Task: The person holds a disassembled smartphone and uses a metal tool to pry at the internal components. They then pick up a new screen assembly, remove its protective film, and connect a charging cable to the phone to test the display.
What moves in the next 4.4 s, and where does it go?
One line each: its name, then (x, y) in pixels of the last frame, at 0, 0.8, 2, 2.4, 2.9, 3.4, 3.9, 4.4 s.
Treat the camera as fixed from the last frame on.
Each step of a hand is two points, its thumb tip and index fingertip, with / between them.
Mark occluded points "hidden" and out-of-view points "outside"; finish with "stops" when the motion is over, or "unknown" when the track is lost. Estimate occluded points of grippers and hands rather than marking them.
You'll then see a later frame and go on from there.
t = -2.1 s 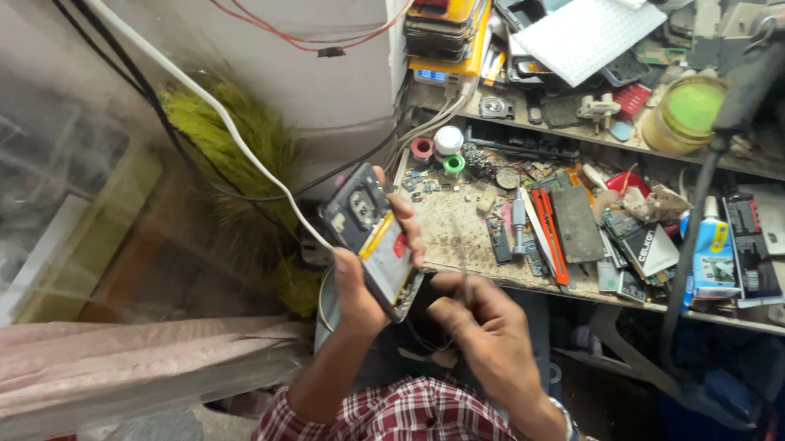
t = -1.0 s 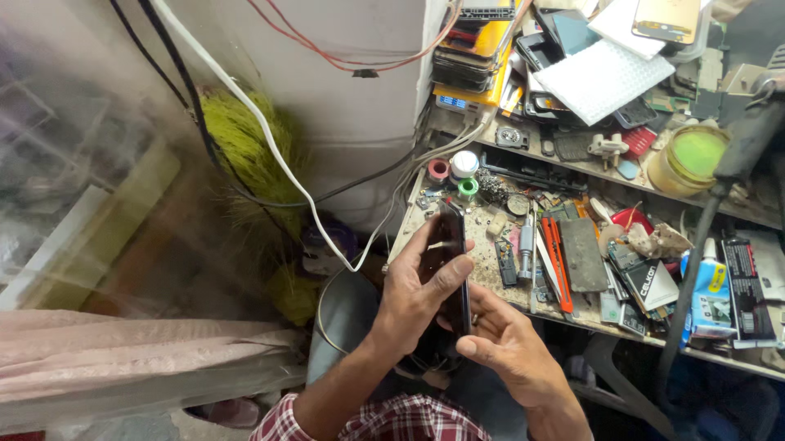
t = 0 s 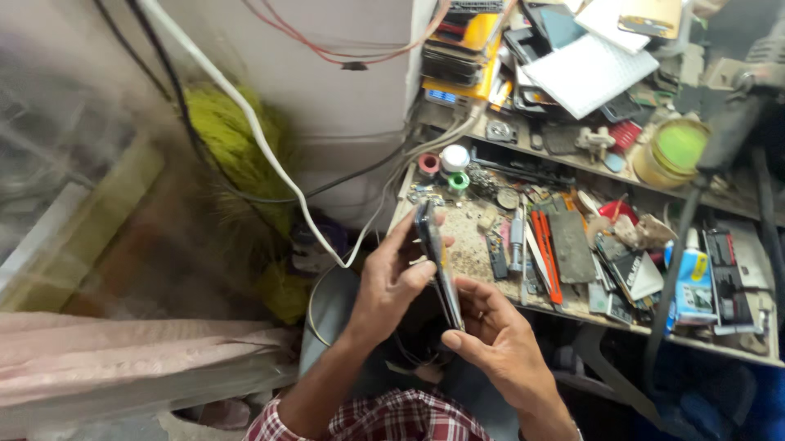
disassembled black smartphone: (439, 267) (446, 244) (552, 242) (679, 250) (667, 251) (658, 243) (432, 227) (376, 284)
screen panel with light blue back: hidden hidden (464, 249) (529, 217) (522, 216) (536, 220) (522, 219) (522, 219)
gold-backed screen with printed black film: (650, 15) (650, 15) (650, 15) (650, 15) (650, 15) (650, 15) (650, 15) outside
left hand: (427, 265)/(423, 204) (414, 239)/(434, 190) (443, 220)/(487, 201) (550, 182)/(552, 180) (551, 187)/(529, 157) (568, 187)/(538, 166) (431, 224)/(445, 193) (375, 286)/(397, 254)
right hand: (446, 336)/(452, 281) (462, 315)/(485, 275) (583, 285)/(575, 256) (729, 332)/(705, 294) (721, 330)/(693, 293) (707, 316)/(686, 279) (596, 182)/(600, 159) (684, 6)/(734, 0)

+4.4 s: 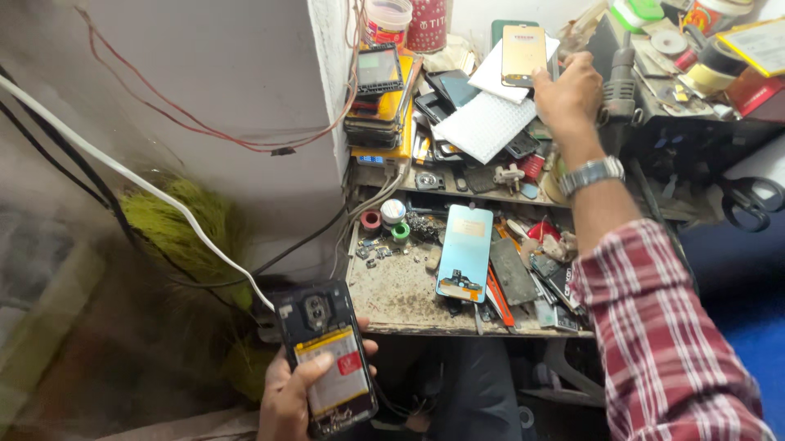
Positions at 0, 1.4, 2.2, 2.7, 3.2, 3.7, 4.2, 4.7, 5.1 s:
disassembled black smartphone: (325, 356) (321, 343) (259, 377) (251, 387) (256, 386) (259, 394) (260, 406) (250, 404) (262, 397)
gold-backed screen with printed black film: (524, 55) (468, 263) (371, 344) (332, 353) (324, 361) (321, 373) (294, 388) (255, 398) (258, 394)
left hand: (324, 359)/(343, 320) (314, 336)/(325, 316) (232, 386)/(259, 298) (244, 413)/(253, 308) (253, 411)/(254, 314) (261, 417)/(256, 314) (278, 435)/(258, 320) (241, 431)/(259, 318) (198, 409)/(243, 315)
right hand: (536, 73)/(569, 66) (483, 321)/(477, 289) (383, 397)/(389, 379) (358, 393)/(358, 367) (353, 395)/(350, 369) (353, 397)/(351, 373) (348, 408)/(336, 381) outside/(305, 396) (341, 413)/(326, 405)

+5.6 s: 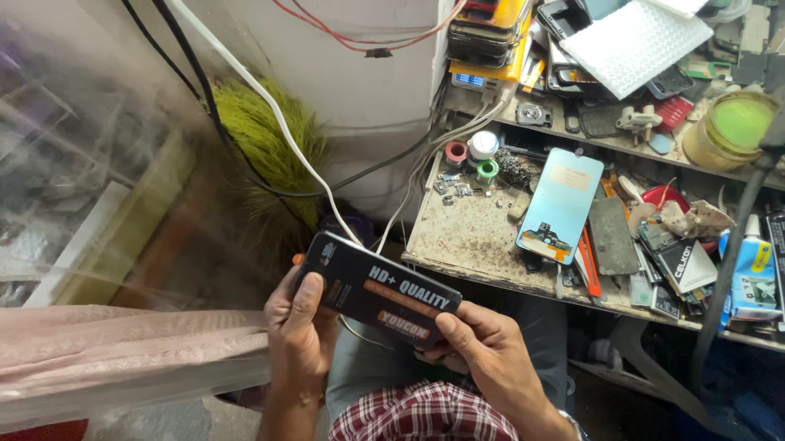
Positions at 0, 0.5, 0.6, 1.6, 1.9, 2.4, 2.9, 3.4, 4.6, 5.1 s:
disassembled black smartphone: (378, 294) (378, 315) (380, 314) (392, 278) (414, 279) (428, 267) (430, 269) (433, 272) (384, 311) (396, 329)
gold-backed screen with printed black film: (378, 290) (379, 323) (381, 323) hidden hidden hidden hidden hidden hidden hidden
left hand: (314, 277)/(329, 264) (319, 308)/(324, 285) (322, 311)/(327, 290) (389, 299)/(398, 276) (396, 297)/(404, 260) (399, 340)/(411, 324) (405, 337)/(410, 323) (408, 331)/(410, 322) (349, 324)/(421, 263) (361, 341)/(430, 297)
right hand: (444, 318)/(425, 320) (442, 335)/(431, 327) (446, 336)/(433, 325) (441, 332)/(447, 303) (445, 341)/(430, 312) (444, 331)/(433, 315) (441, 337)/(433, 314) (442, 338)/(432, 315) (431, 356)/(424, 345) (420, 301)/(411, 284)

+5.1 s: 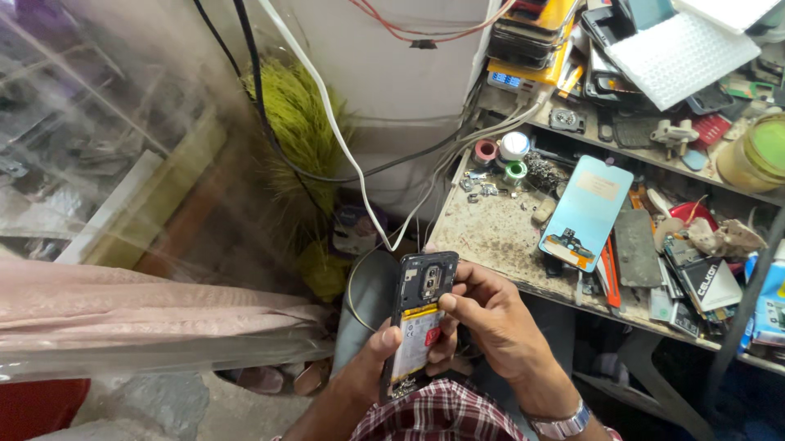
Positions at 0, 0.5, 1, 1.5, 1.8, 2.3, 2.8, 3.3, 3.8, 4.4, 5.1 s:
disassembled black smartphone: (418, 323) (430, 305) (428, 301) (435, 299) (438, 298) (440, 297) stops
gold-backed screen with printed black film: hidden (422, 303) (428, 296) (435, 294) (438, 293) (440, 292) stops
left hand: (388, 330)/(454, 296) (437, 335)/(423, 277) (458, 342)/(388, 257) (462, 346)/(392, 253) (463, 345)/(392, 251) (463, 344)/(394, 252) (463, 344)/(397, 250) stops
right hand: (444, 298)/(435, 281) (452, 304)/(441, 282) (461, 311)/(447, 304) (465, 312)/(453, 316) (469, 309)/(456, 315) (471, 309)/(461, 318) (473, 308)/(465, 318) (474, 308)/(463, 313) (474, 308)/(463, 313) (476, 307)/(463, 309) (474, 309)/(465, 316)

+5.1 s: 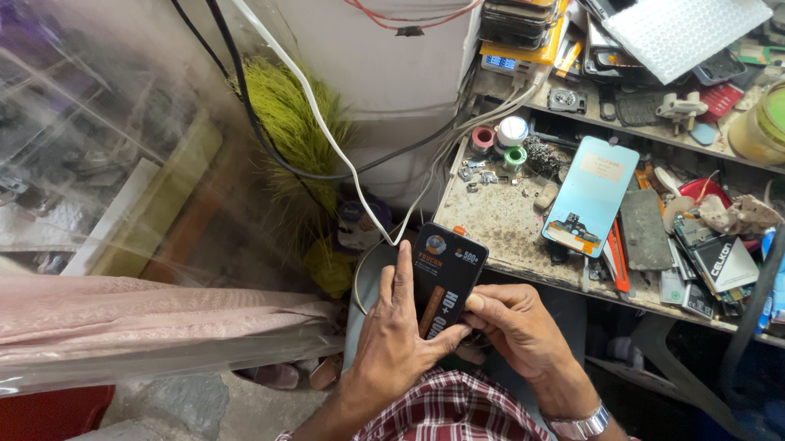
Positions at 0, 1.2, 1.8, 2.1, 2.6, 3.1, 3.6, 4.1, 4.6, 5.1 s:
right hand: (475, 299)/(466, 306) (473, 296)/(459, 292) (469, 292)/(455, 279) (468, 292)/(455, 282) (466, 295)/(453, 284) (468, 295)/(455, 286) stops

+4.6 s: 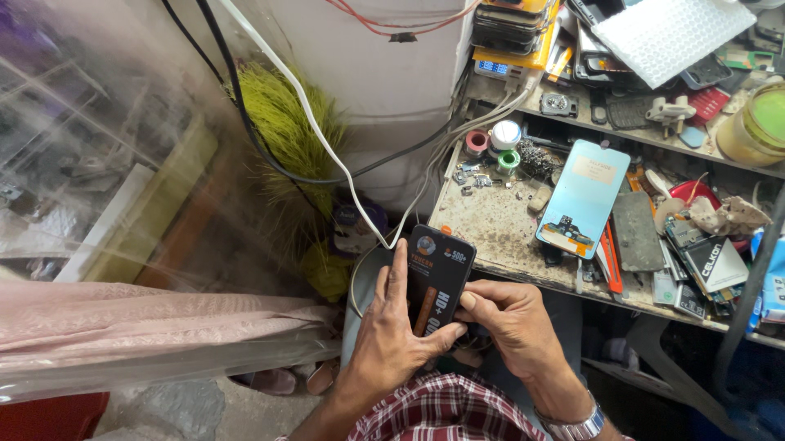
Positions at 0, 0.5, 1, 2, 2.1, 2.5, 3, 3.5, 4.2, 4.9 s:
disassembled black smartphone: (437, 287) (437, 287) (436, 288) (338, 356) (334, 358) (361, 367) (401, 339) (387, 315) (385, 327) (372, 340)
gold-backed screen with printed black film: (437, 282) (437, 282) (435, 284) (337, 352) (333, 354) (360, 363) (400, 335) (386, 312) (385, 325) (371, 338)
white charging cable: hidden hidden hidden (418, 327) (418, 327) (414, 289) (452, 320) (540, 351) (662, 354) (637, 432)
left hand: (462, 335)/(395, 239) (463, 334)/(395, 238) (454, 306)/(409, 242) (344, 359)/(352, 351) (343, 361)/(351, 353) (369, 368)/(385, 358) (401, 336)/(409, 334) (389, 317)/(394, 308) (388, 327)/(394, 320) (379, 341)/(387, 325)
right hand: (469, 298)/(455, 287) (469, 298)/(455, 287) (469, 290)/(456, 272) (462, 332)/(469, 330) (466, 334)/(474, 332) (423, 320)/(427, 318) (420, 328)/(420, 324) (525, 402)/(506, 383) (597, 381)/(568, 350) (589, 426)/(559, 401)

